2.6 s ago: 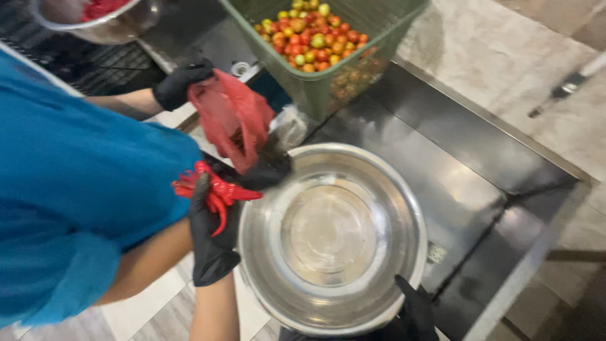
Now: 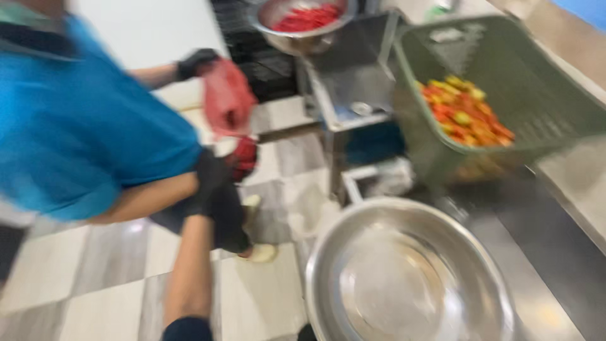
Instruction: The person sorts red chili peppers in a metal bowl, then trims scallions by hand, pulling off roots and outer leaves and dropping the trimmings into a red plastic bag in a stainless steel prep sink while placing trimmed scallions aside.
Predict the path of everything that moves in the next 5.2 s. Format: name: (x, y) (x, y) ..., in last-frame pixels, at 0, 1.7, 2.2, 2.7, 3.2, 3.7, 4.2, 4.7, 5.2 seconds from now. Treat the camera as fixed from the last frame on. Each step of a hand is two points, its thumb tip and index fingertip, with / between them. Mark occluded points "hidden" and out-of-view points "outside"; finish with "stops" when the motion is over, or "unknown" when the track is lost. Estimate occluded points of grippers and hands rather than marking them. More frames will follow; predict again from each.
empty stainless steel bowl: (409, 289) (484, 285) stops
left hand: (253, 154)/(212, 137) (333, 327)/(325, 319) outside outside outside outside outside unknown
right hand: (442, 325)/(434, 320) outside outside unknown

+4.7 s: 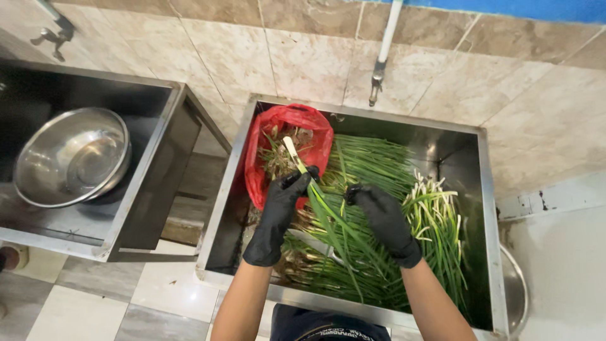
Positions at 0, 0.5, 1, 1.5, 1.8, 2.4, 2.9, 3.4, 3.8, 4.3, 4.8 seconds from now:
thick single scallion: (320, 199) (316, 189) (317, 181) (320, 176) (296, 179) (297, 188) (319, 195) (410, 206) stops
slender single scallion: hidden hidden hidden hidden hidden hidden hidden (343, 226) (343, 226) (343, 223) (316, 226)
left hand: (308, 179)/(314, 173) (311, 188)/(313, 180) (311, 167)/(318, 164) (322, 174)/(327, 164) (302, 181)/(307, 166) (302, 191)/(301, 182) (321, 200)/(319, 191) (274, 255)/(275, 250) (259, 293)/(261, 288) (277, 289)/(277, 282) (313, 232)/(317, 227)
right hand: (358, 198)/(348, 193) (316, 197)/(317, 190) (327, 183)/(323, 176) (331, 167)/(331, 162) (334, 156)/(321, 164) (327, 165)/(320, 171) (336, 197)/(332, 181) (361, 269)/(360, 259) (300, 265)/(297, 259) (333, 221)/(343, 220) (318, 236)/(319, 220)

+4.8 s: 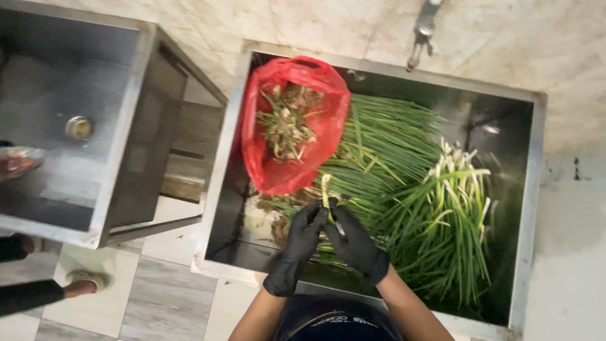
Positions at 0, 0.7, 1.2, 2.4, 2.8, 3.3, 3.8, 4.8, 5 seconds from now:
slender single scallion: (329, 208) (283, 214) (276, 218) (278, 204) (278, 206) (265, 177) (276, 183) (276, 197) (282, 198)
left hand: (325, 212)/(330, 205) (291, 216)/(290, 204) (281, 223)/(274, 197) (282, 212)/(281, 195) (272, 199)/(282, 182) (253, 165)/(265, 152) (280, 179)/(280, 166) (290, 186)/(283, 174) (292, 192)/(287, 179)
right hand: (332, 224)/(333, 205) (299, 195)/(301, 192) (307, 177)/(305, 178) (282, 202)/(285, 196) (316, 169)/(309, 172) (305, 196)/(289, 200) (289, 182)/(293, 170) (319, 162)/(315, 149) (319, 164)/(318, 155)

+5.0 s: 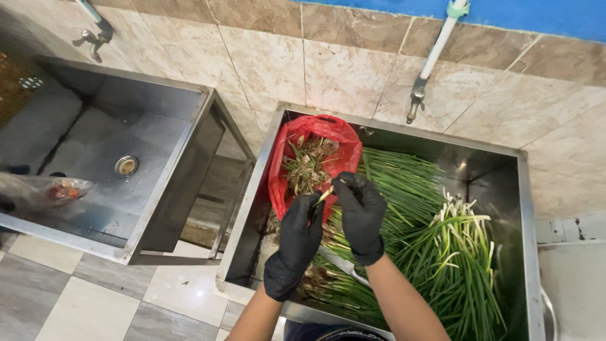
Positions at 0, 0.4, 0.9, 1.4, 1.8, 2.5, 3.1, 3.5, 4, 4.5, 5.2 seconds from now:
slender single scallion: (312, 210) (308, 209) (313, 218) (316, 219) (311, 208) (335, 223) (330, 227) (274, 236) (294, 232) (305, 233) (304, 237)
left hand: (319, 208)/(316, 195) (318, 205)/(321, 194) (334, 216)/(331, 208) (331, 218)/(331, 203) (313, 204)/(317, 199) (323, 213)/(334, 210) (333, 239)/(337, 215) (280, 241)/(279, 216) (302, 234)/(301, 216) (315, 233)/(313, 216) (312, 241)/(311, 221)
right hand: (341, 187)/(341, 180) (348, 197)/(349, 185) (354, 204)/(354, 195) (372, 198)/(365, 191) (340, 214)/(341, 204) (344, 244)/(349, 229) (349, 227)/(348, 219) (327, 173)/(330, 162) (320, 223)/(319, 212) (327, 221)/(330, 217) (322, 229)/(323, 225)

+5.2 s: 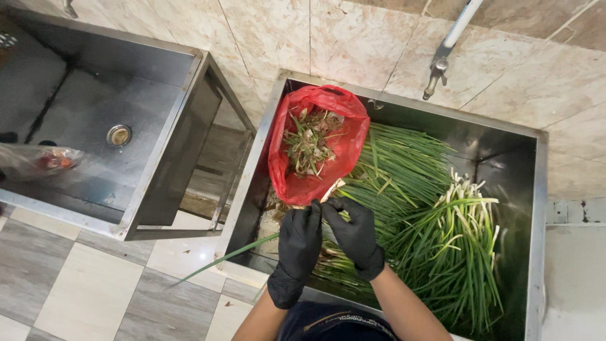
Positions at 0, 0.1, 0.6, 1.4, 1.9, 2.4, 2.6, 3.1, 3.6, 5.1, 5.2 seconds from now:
slender single scallion: (305, 216) (305, 215) (304, 224) (277, 230) (329, 217) (445, 245) (445, 245) (445, 245) hidden hidden hidden
steel kitchen knife: (345, 243) (345, 243) (345, 243) (345, 243) (345, 243) (345, 243) (346, 246) (395, 267) (430, 237) hidden (387, 266)
small bunch of scallions: hidden hidden hidden hidden hidden (321, 259) (321, 259) (322, 259) (342, 245) (338, 241) (335, 237)
left hand: (314, 221)/(313, 201) (317, 219)/(316, 200) (317, 220)/(316, 206) (290, 222)/(287, 212) (321, 215)/(319, 208) (288, 259)/(286, 249) (308, 269)/(305, 260) (332, 272)/(328, 260) (344, 250)/(336, 230) (347, 241)/(344, 230) (348, 235)/(345, 226)
right hand: (325, 210)/(325, 206) (327, 209)/(328, 205) (366, 182)/(363, 185) (325, 149)/(327, 145) (336, 237)/(330, 216) (382, 262)/(379, 252) (359, 263)/(355, 250) (398, 279)/(404, 269) (427, 266)/(427, 266) (392, 258)/(396, 257) (379, 259)/(384, 252)

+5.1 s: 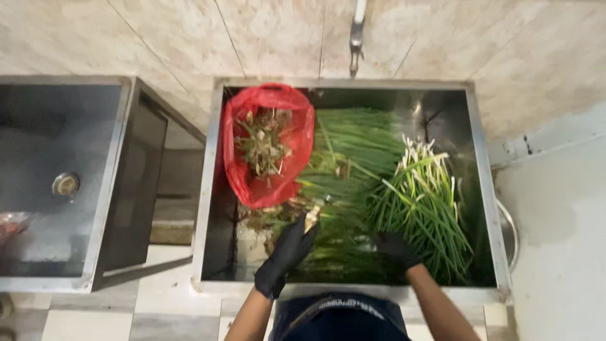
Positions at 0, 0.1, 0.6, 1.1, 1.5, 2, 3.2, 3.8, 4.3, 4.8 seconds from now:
steel kitchen knife: hidden (362, 240) (335, 237) stops
small bunch of scallions: (305, 229) (300, 226) (281, 229) (276, 221) (272, 215) (192, 227) (225, 184) (228, 211) (233, 213) (244, 212)
thin pale-stemmed scallion: hidden hidden hidden hidden hidden (283, 157) (238, 157) (244, 189) (246, 187) (255, 186)
left hand: (317, 228)/(311, 218) (315, 222)/(311, 213) (290, 229)/(289, 229) (287, 232)/(282, 223) (286, 214)/(286, 210) (206, 209)/(210, 205) (242, 167)/(239, 178) (243, 198)/(247, 202) (251, 201)/(249, 196) (263, 197)/(257, 198)
right hand: (362, 232)/(368, 230) (351, 236)/(357, 229) (333, 200)/(345, 184) (316, 178)/(318, 169) (291, 201)/(287, 187) (334, 139)/(331, 134) (259, 150)/(251, 139) (303, 71)/(300, 73) (244, 165)/(244, 149) (255, 156)/(253, 151)

